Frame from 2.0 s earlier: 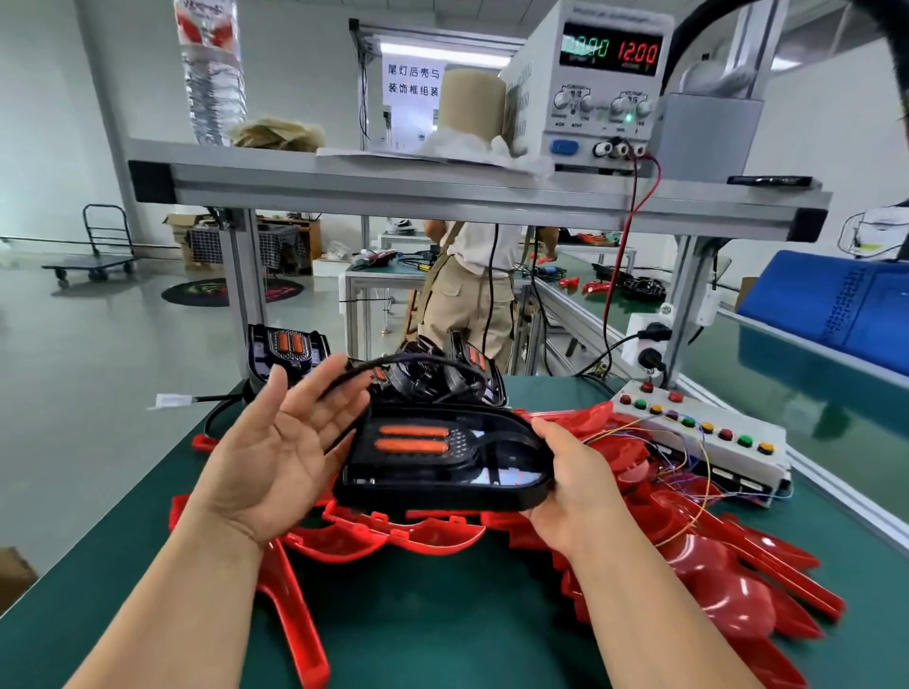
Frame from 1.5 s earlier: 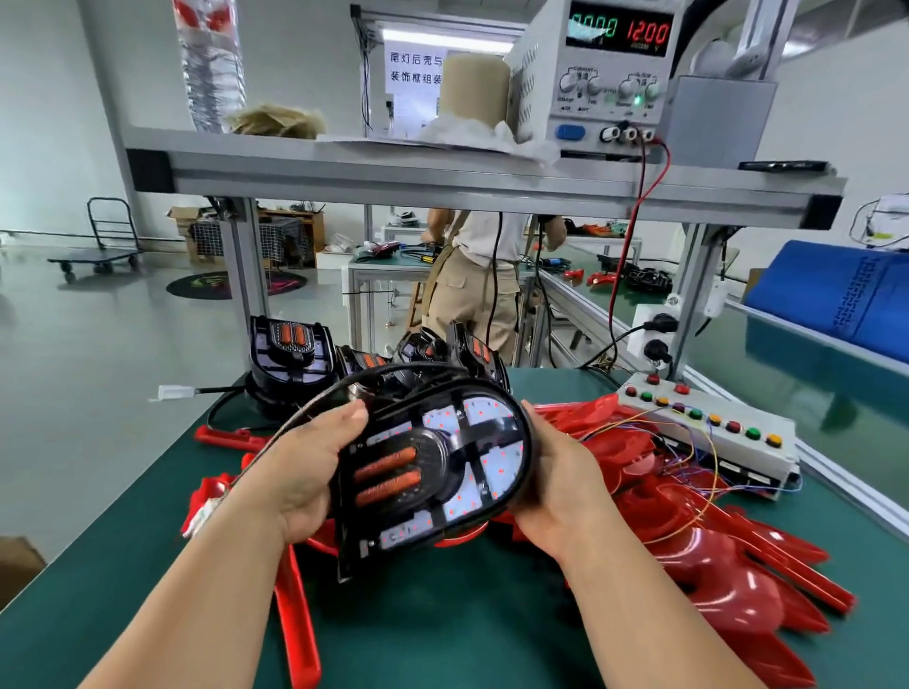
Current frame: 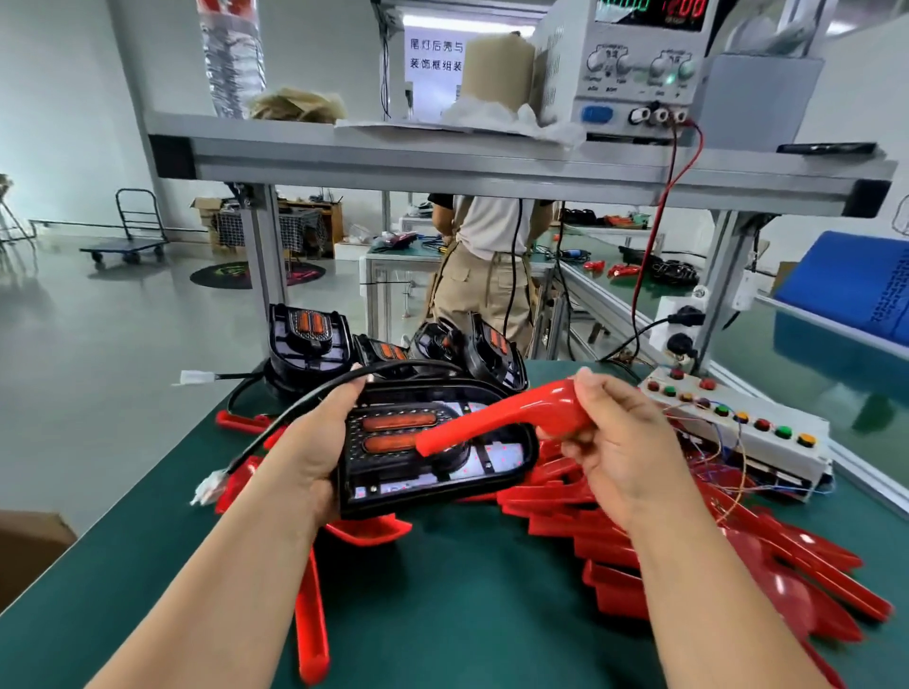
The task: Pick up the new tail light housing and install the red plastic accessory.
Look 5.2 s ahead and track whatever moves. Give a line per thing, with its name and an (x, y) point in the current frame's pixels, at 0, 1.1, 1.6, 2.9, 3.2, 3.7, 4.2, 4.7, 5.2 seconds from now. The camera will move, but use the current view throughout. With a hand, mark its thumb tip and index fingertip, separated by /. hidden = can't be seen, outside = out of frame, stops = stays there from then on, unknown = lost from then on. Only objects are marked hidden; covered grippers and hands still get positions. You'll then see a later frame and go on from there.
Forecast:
black tail light housing with cord: (433, 452) (455, 476) (455, 476) (463, 468) (463, 466) (463, 477) (462, 475) (467, 473) (466, 466)
curved red plastic trim piece: (514, 412) (475, 419) (478, 416) (483, 406) (480, 407) (481, 419) (482, 419) (485, 417) (478, 408)
left hand: (366, 371)/(410, 400) (394, 367)/(440, 410) (409, 382)/(447, 413) (413, 406)/(446, 419) (414, 407)/(431, 401) (436, 411)/(424, 401) (434, 417)/(419, 401) (439, 406)/(425, 400) (398, 395)/(450, 420)
right hand: (573, 370)/(557, 389) (531, 394)/(535, 430) (538, 390)/(541, 413) (525, 397)/(503, 418) (523, 399)/(497, 416) (509, 413)/(495, 418) (513, 422)/(498, 411) (521, 412)/(499, 417) (518, 410)/(504, 410)

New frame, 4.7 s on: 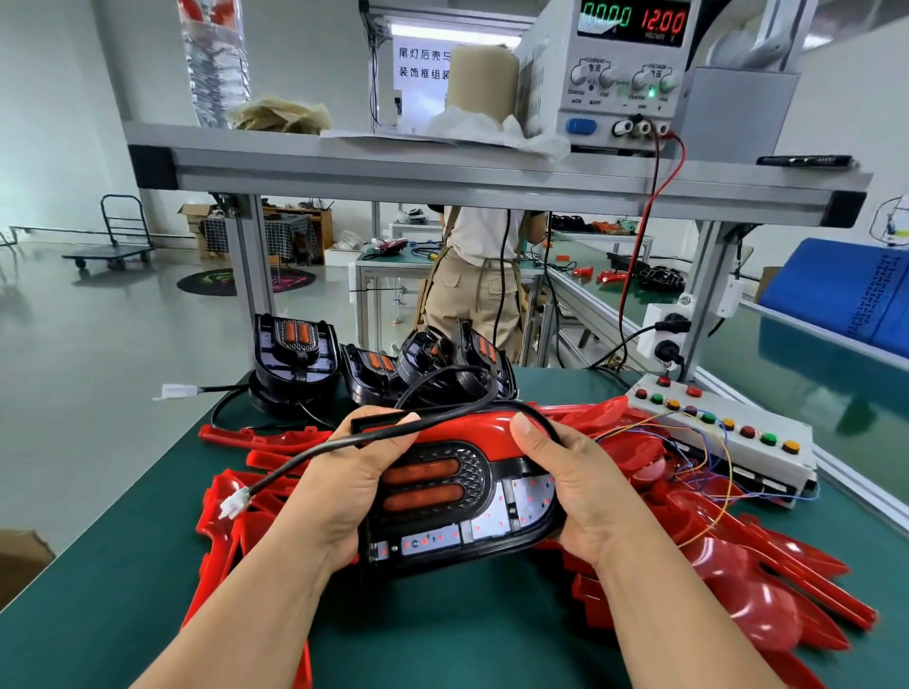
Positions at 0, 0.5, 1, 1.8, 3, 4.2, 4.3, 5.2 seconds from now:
black tail light housing with cord: (454, 487) (453, 479) (461, 482) (395, 488) (430, 484) (470, 433) (466, 443) (437, 471)
curved red plastic trim piece: (472, 430) (465, 421) (452, 539) (452, 539) (471, 465) (519, 372) (509, 378) (471, 404)
left hand: (426, 420)/(412, 412) (385, 408)/(437, 433) (377, 413)/(423, 431) (395, 436)/(414, 441) (415, 419)/(420, 413) (419, 350)/(454, 377) (414, 359)/(451, 389) (353, 372)/(400, 407)
right hand: (508, 425)/(487, 429) (505, 423)/(492, 421) (496, 443)/(479, 442) (409, 502)/(398, 480) (509, 417)/(534, 400) (578, 377)/(583, 357) (565, 381)/(567, 361) (518, 408)/(517, 372)

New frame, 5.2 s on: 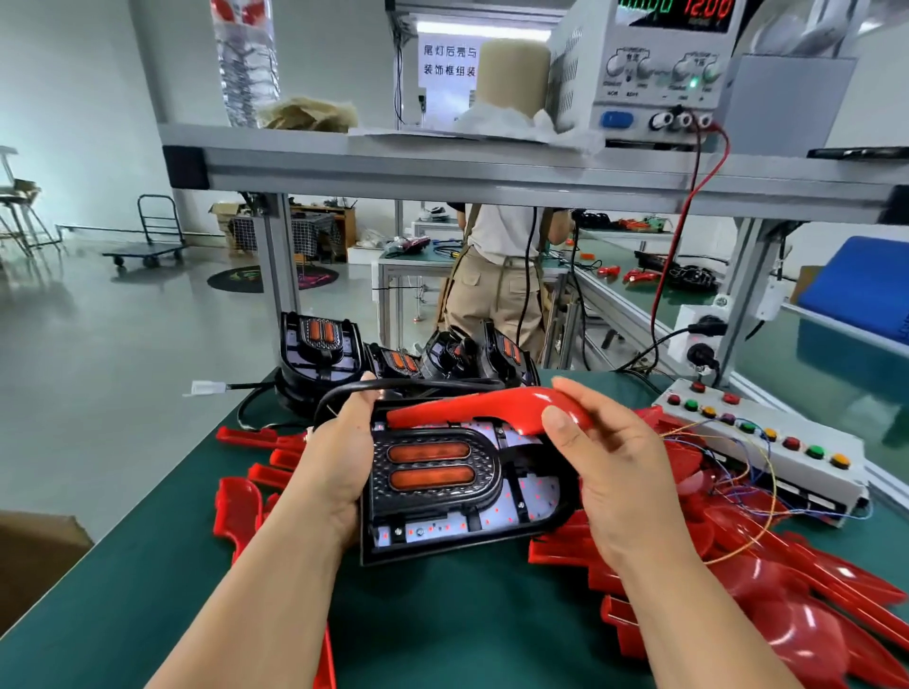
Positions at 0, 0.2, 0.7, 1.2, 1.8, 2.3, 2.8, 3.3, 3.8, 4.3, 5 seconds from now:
black tail light housing with cord: (462, 476) (467, 478) (471, 477) (466, 486) (474, 484) (471, 487) (473, 492) (469, 488) (472, 488) (497, 477) (507, 461)
curved red plastic trim piece: (497, 408) (500, 411) (500, 409) (482, 420) (491, 424) (494, 424) (497, 432) (493, 429) (495, 429) (505, 422) (518, 409)
left hand: (378, 374)/(425, 410) (374, 360)/(421, 402) (374, 353)/(423, 378) (439, 390)/(454, 408) (434, 415)/(439, 400) (424, 415)/(441, 408) (429, 427)/(443, 411) (431, 416)/(435, 407) (430, 418)/(442, 412) (339, 350)/(386, 354) (386, 327)/(396, 336)
right hand: (549, 415)/(547, 377) (552, 428)/(551, 392) (556, 427)/(560, 394) (532, 428)/(524, 396) (533, 441)/(517, 430) (531, 438)/(510, 428) (536, 424)/(512, 433) (527, 437)/(509, 428) (529, 430)/(516, 425) (549, 423)/(528, 429) (560, 415)/(538, 421)

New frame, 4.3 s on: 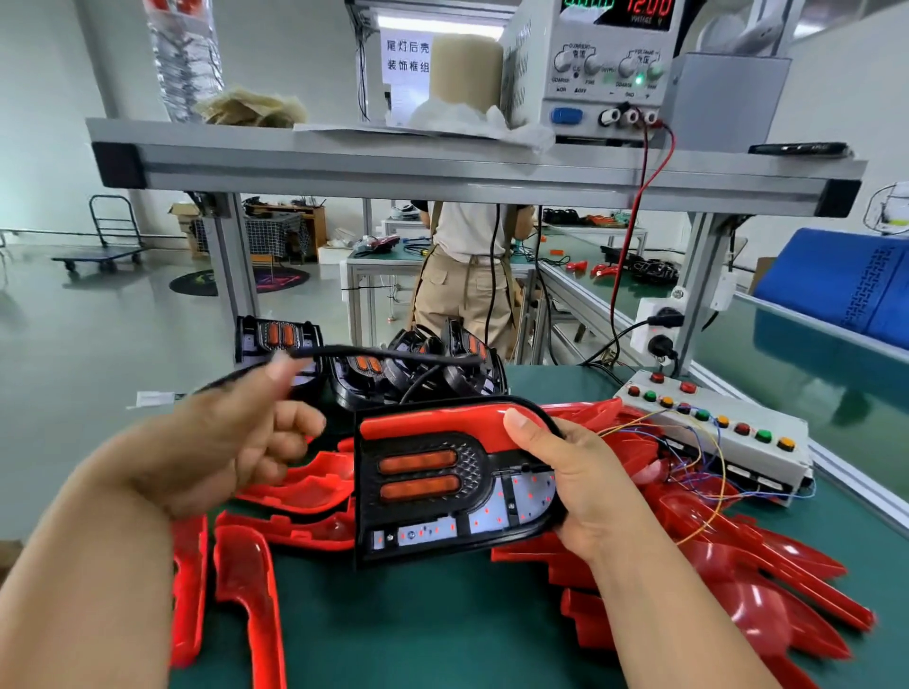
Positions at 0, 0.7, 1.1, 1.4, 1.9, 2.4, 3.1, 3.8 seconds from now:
black tail light housing with cord: (454, 477) (465, 461) (459, 450) (443, 467) (438, 475) (473, 432) (383, 398) (359, 387)
curved red plastic trim piece: (462, 422) (475, 408) (473, 399) (457, 415) (451, 423) (491, 389) (388, 347) (356, 338)
left hand: (275, 355)/(339, 357) (341, 329)/(355, 337) (415, 366)/(424, 387) (393, 404)/(407, 406) (388, 405)/(386, 405) (407, 418)/(434, 431) (304, 376)/(348, 411) (279, 382)/(322, 406)
right hand: (504, 421)/(485, 427) (515, 412)/(496, 419) (515, 409)/(496, 411) (499, 418)/(477, 421) (496, 428)/(479, 417) (539, 392)/(509, 407) (461, 446)/(460, 467) (366, 552)/(358, 518)

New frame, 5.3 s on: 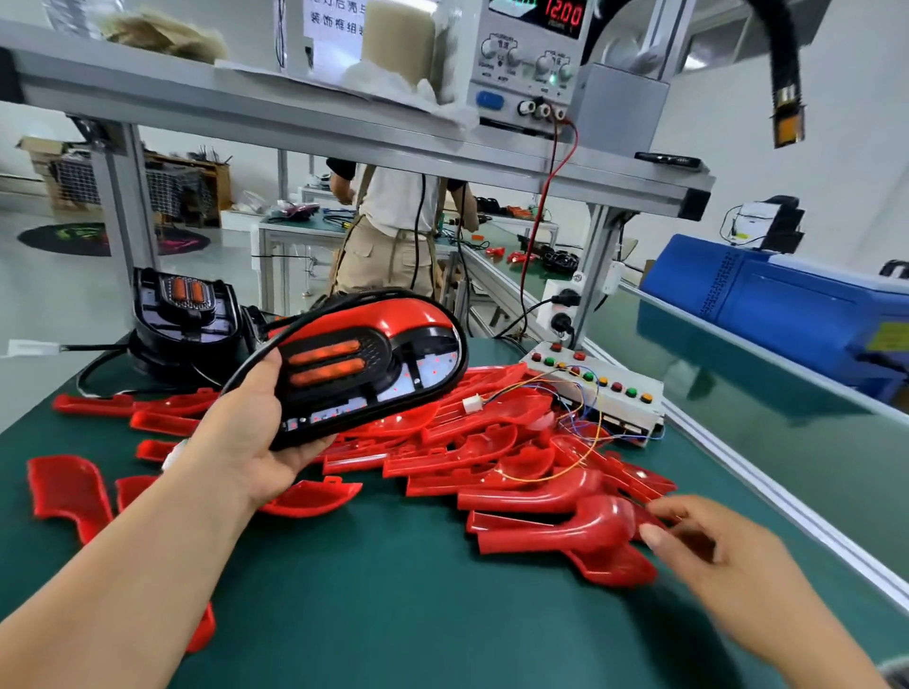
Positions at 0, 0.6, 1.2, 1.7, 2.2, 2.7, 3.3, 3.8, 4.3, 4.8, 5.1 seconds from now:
black tail light housing with cord: (365, 365) (399, 392) (405, 392) (405, 393) (430, 400) (432, 398) (442, 389) (444, 390) (440, 401) stops
curved red plastic trim piece: (376, 315) (414, 349) (417, 351) (421, 354) (443, 355) (447, 355) (459, 352) (460, 353) (440, 358) (441, 357) (455, 359)
curved red plastic trim piece: (579, 531) (595, 495) (422, 418) (423, 425) (442, 422) (450, 424) (460, 413) (461, 414) (462, 394) (463, 391) (459, 415)
left hand: (280, 342)/(311, 359) (314, 362)/(353, 377) (316, 355)/(357, 372) (317, 348)/(354, 365) (393, 403)/(404, 370) (413, 409)/(343, 336) (408, 429)/(418, 412) (414, 425)/(432, 410) (409, 412)/(424, 399) (412, 408)/(425, 391) (423, 424)/(432, 405)
right hand: (630, 539)/(638, 525) (671, 478)/(651, 454) (497, 391)/(488, 373) (460, 394)/(491, 382) (488, 394)/(471, 389) (491, 390)/(471, 379) (545, 386)/(466, 382) (545, 386)/(470, 381) (538, 393)/(469, 389) stops

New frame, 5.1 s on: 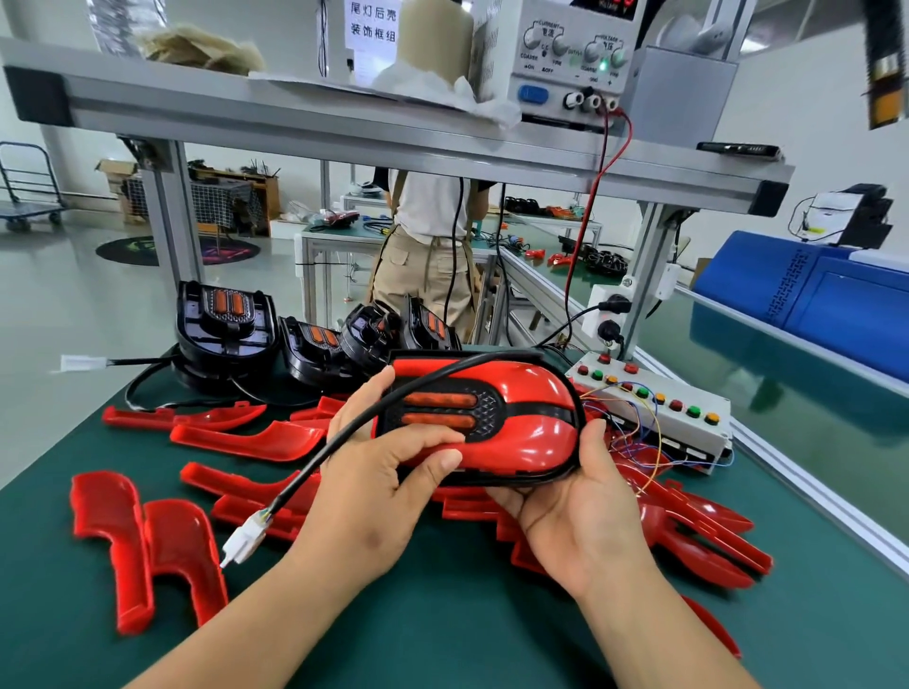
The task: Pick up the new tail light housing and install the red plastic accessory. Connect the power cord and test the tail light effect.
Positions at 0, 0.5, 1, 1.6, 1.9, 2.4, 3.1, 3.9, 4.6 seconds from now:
black tail light housing with cord: (476, 416) (478, 419) (485, 426) (485, 425) (483, 424) (474, 422) (485, 426) (498, 409) (457, 542)
curved red plastic trim piece: (494, 376) (495, 378) (502, 385) (504, 380) (501, 381) (493, 380) (502, 384) (519, 362) (473, 480)
curved red plastic trim piece: (500, 449) (501, 452) (502, 469) (500, 466) (498, 465) (485, 463) (499, 468) (507, 462) (478, 584)
left hand: (459, 456)/(470, 433) (463, 465)/(458, 443) (453, 462)/(456, 430) (445, 456)/(428, 379) (433, 446)/(444, 409) (427, 449)/(434, 411) (426, 449)/(443, 418) (323, 314)/(380, 338) (336, 153)/(367, 154)
right hand: (588, 414)/(506, 413) (589, 415)/(509, 413) (555, 405)/(517, 401) (566, 403)/(527, 401) (567, 406)/(527, 402) (525, 428)/(513, 403) (573, 396)/(532, 406) (598, 389)/(553, 396) (546, 473)/(516, 498)

